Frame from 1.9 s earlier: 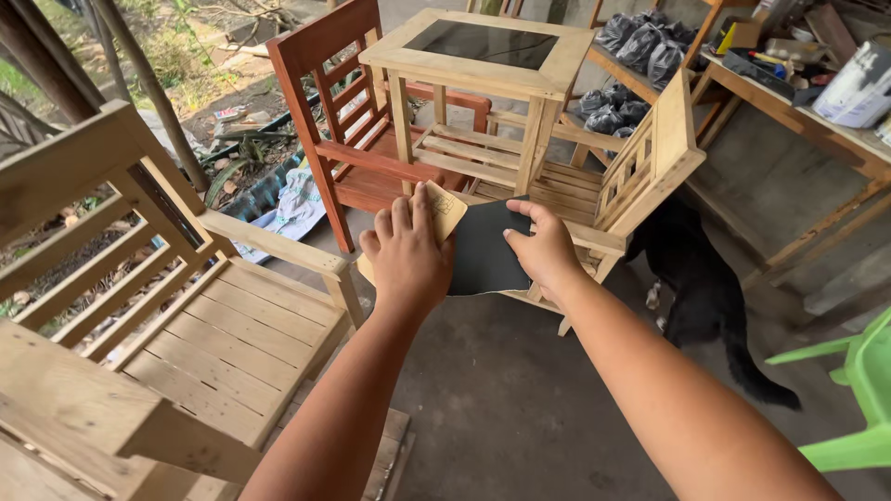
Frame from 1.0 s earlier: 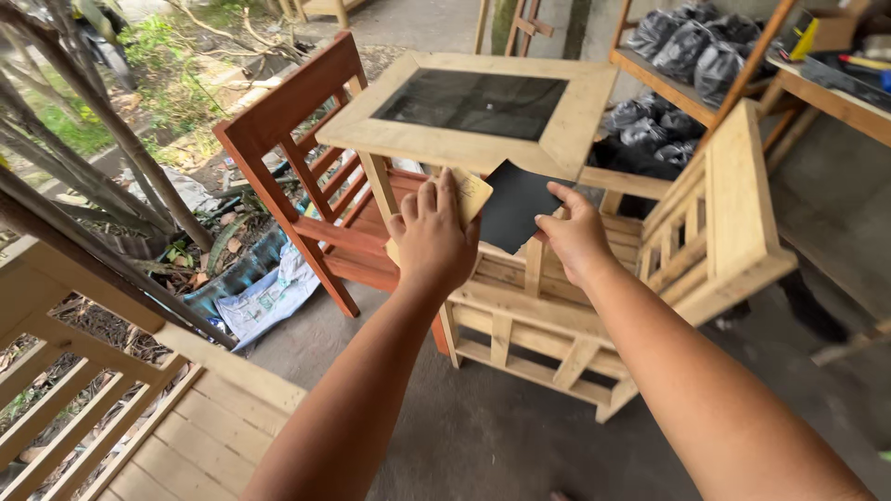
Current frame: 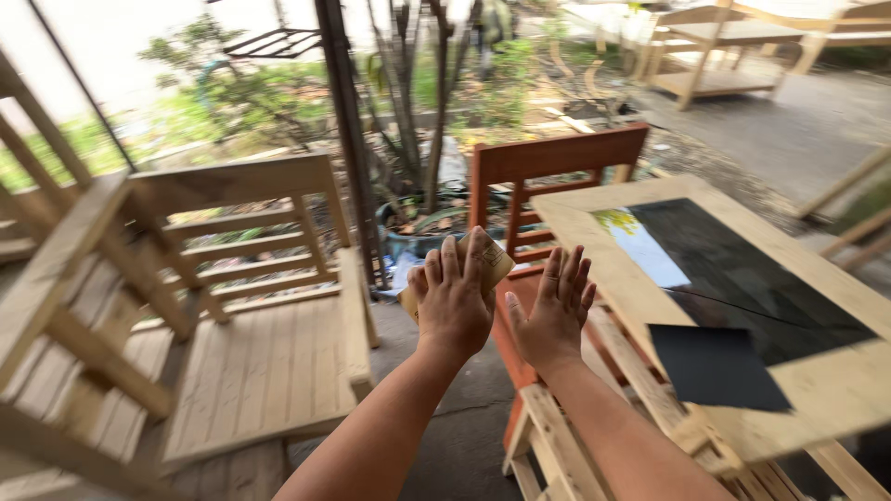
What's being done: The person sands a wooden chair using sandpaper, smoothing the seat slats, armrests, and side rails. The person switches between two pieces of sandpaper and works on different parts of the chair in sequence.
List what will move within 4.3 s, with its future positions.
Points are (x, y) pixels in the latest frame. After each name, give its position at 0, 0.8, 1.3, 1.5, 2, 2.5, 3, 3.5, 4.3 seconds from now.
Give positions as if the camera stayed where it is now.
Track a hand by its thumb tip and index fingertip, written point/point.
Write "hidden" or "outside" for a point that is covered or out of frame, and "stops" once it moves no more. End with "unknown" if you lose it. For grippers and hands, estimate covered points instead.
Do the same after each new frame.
tan-backed sandpaper piece: (459, 276) outside outside outside outside outside outside outside outside
left hand: (489, 290)/(475, 230) (46, 379)/(27, 319) outside outside outside outside outside outside outside
right hand: (508, 296)/(561, 249) (84, 364)/(136, 300) outside outside outside outside outside outside outside

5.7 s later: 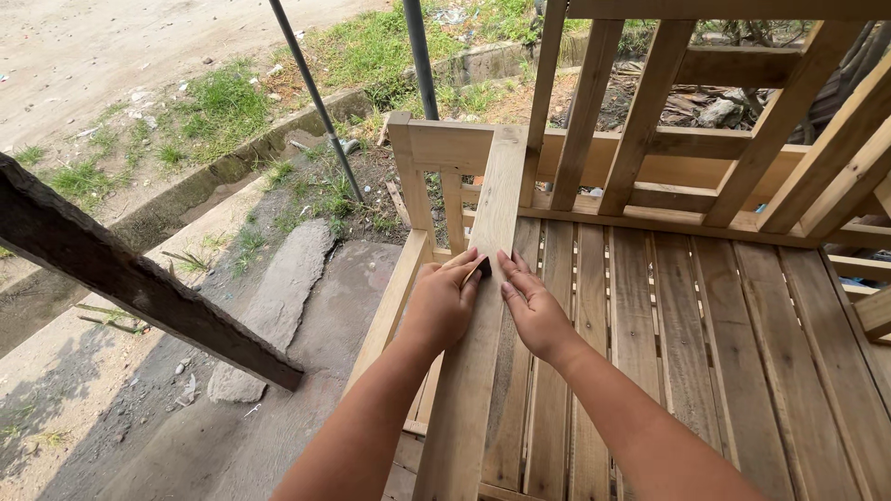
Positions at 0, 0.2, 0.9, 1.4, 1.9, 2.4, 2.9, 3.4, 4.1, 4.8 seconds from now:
tan-backed sandpaper piece: (459, 276) (452, 319) (477, 317) (509, 145) (502, 203) (509, 136) (506, 206) (513, 128) (515, 165) (520, 182)
left hand: (478, 279)/(483, 260) (469, 333)/(481, 303) (502, 337)/(497, 298) (520, 158)/(512, 142) (515, 211)/(516, 190) (524, 127)/(518, 113) (515, 216)/(518, 196) (530, 117)/(532, 104) (531, 166)/(535, 150) (536, 184)/(545, 171)
right hand: (505, 287)/(498, 254) (504, 285)/(496, 255) (527, 251)/(511, 241) (541, 210)/(535, 194) (536, 207)/(534, 185) (527, 210)/(521, 196) (537, 224)/(521, 197) (542, 224)/(525, 192) (563, 230)/(547, 204) (567, 245)/(553, 218)

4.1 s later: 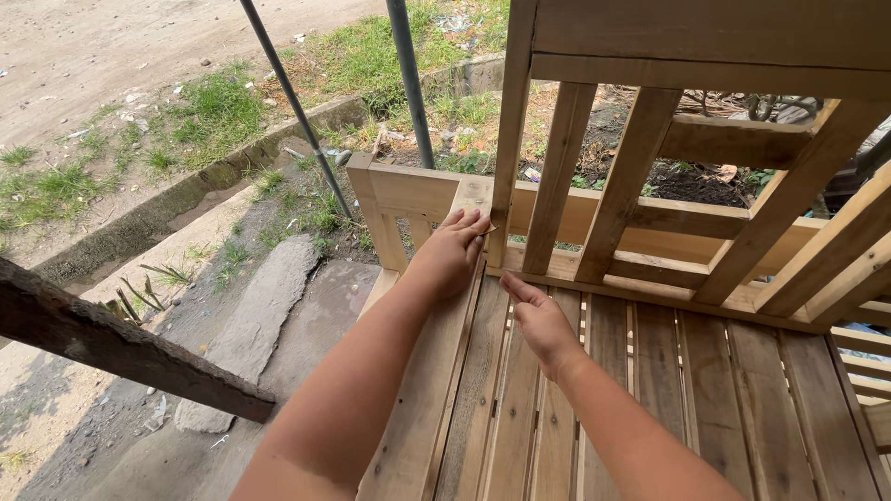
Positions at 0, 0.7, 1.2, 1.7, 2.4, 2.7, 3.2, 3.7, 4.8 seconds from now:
tan-backed sandpaper piece: (465, 234) (464, 261) (421, 402) (434, 344) (423, 401) outside (431, 363) (390, 496) outside
left hand: (482, 237)/(490, 216) (481, 266)/(495, 247) (432, 431)/(456, 397) (453, 356)/(470, 328) (442, 421)/(462, 394) outside (447, 376)/(466, 347) outside/(440, 482) outside
right hand: (518, 311)/(504, 275) (521, 331)/(509, 293) (491, 355)/(477, 313) (495, 365)/(473, 350) (497, 407)/(479, 386) (486, 408)/(464, 389) (492, 435)/(475, 409) (471, 481)/(454, 448) outside

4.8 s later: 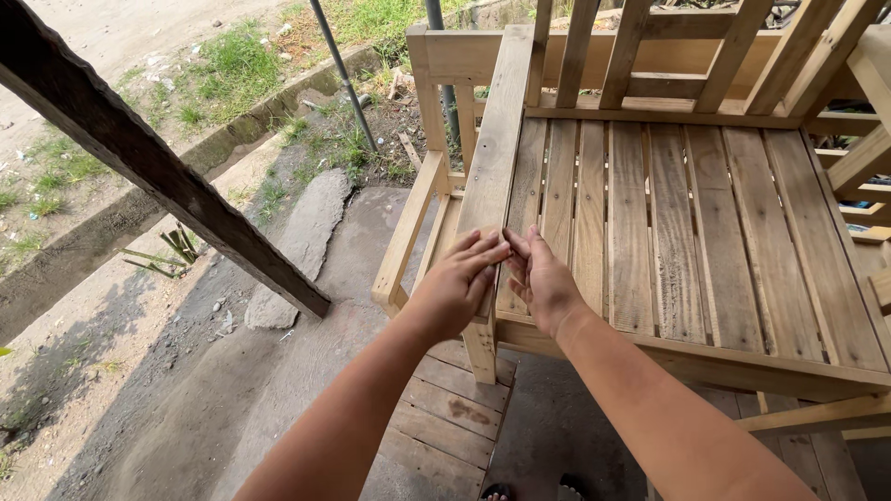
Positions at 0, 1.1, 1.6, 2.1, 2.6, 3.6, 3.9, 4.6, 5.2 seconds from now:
tan-backed sandpaper piece: (473, 259) (464, 260) (470, 242) (472, 232) (455, 292) (457, 296) (454, 291) (457, 354) (414, 359)
left hand: (493, 269)/(508, 246) (476, 266)/(497, 243) (484, 248)/(502, 226) (484, 235)/(501, 213) (459, 305)/(478, 280) (468, 311)/(485, 284) (457, 313)/(472, 286) (428, 322)/(465, 320) (382, 326)/(417, 328)
right hand: (536, 232)/(501, 233) (535, 257)/(485, 266) (536, 259)/(489, 270) (536, 259)/(489, 270) (533, 261)/(486, 272) (531, 270)/(486, 278) (527, 270)/(488, 275) (496, 318)/(461, 349) (535, 290)/(478, 330)

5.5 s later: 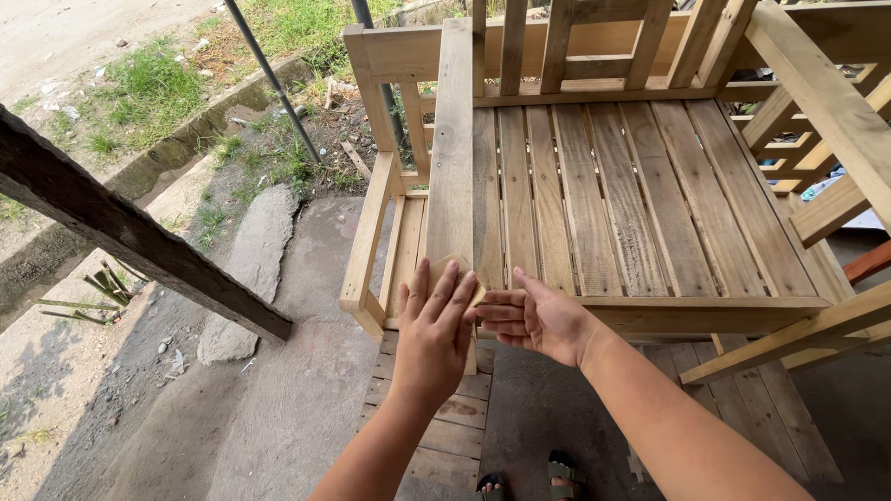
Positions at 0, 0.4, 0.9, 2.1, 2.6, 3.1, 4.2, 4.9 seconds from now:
tan-backed sandpaper piece: (445, 295) (445, 305) (459, 273) (499, 189) (482, 129) (481, 146) (486, 125) (511, 144)
left hand: (459, 309)/(457, 270) (476, 309)/(480, 272) (493, 283)/(493, 281) (519, 191)/(505, 174) (499, 115)/(486, 108) (500, 126)/(487, 122) (505, 110)/(499, 106) (538, 132)/(533, 127)
right hand: (521, 268)/(480, 299) (516, 275)/(486, 296) (519, 250)/(491, 270) (578, 155)/(576, 143) stops

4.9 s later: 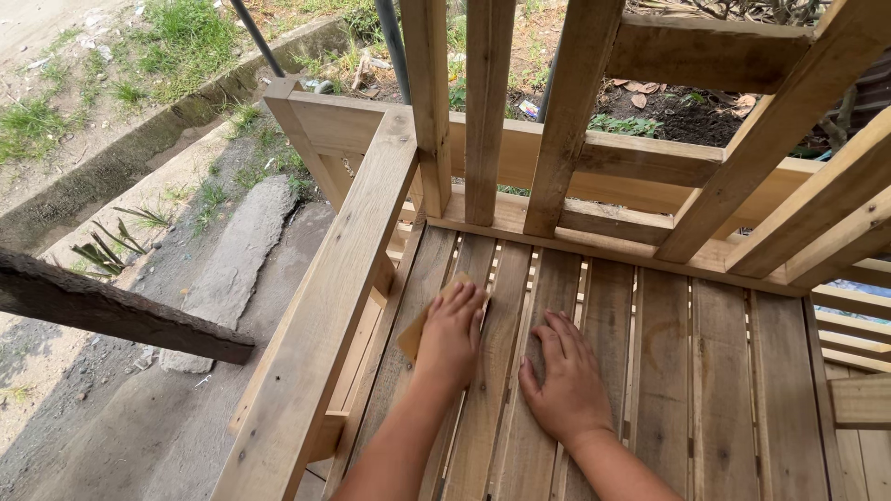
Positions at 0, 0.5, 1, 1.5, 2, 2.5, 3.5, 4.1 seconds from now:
tan-backed sandpaper piece: (437, 317) (467, 292) (484, 285) (509, 288) (522, 291) (577, 324) (631, 315) (704, 379)
left hand: (479, 311)/(481, 291) (507, 290)/(509, 270) (528, 283)/(531, 265) (553, 287)/(558, 268) (566, 294)/(570, 276) (622, 332)/(637, 317) (681, 332)/(690, 319) (748, 418)/(760, 406)
right hand: (526, 360)/(537, 329) (537, 364)/(544, 330) (584, 397)/(609, 352) (594, 395)/(619, 351) (593, 396)/(624, 352) (721, 396)/(750, 368) (765, 416)/(780, 380) (833, 475)/(856, 443)

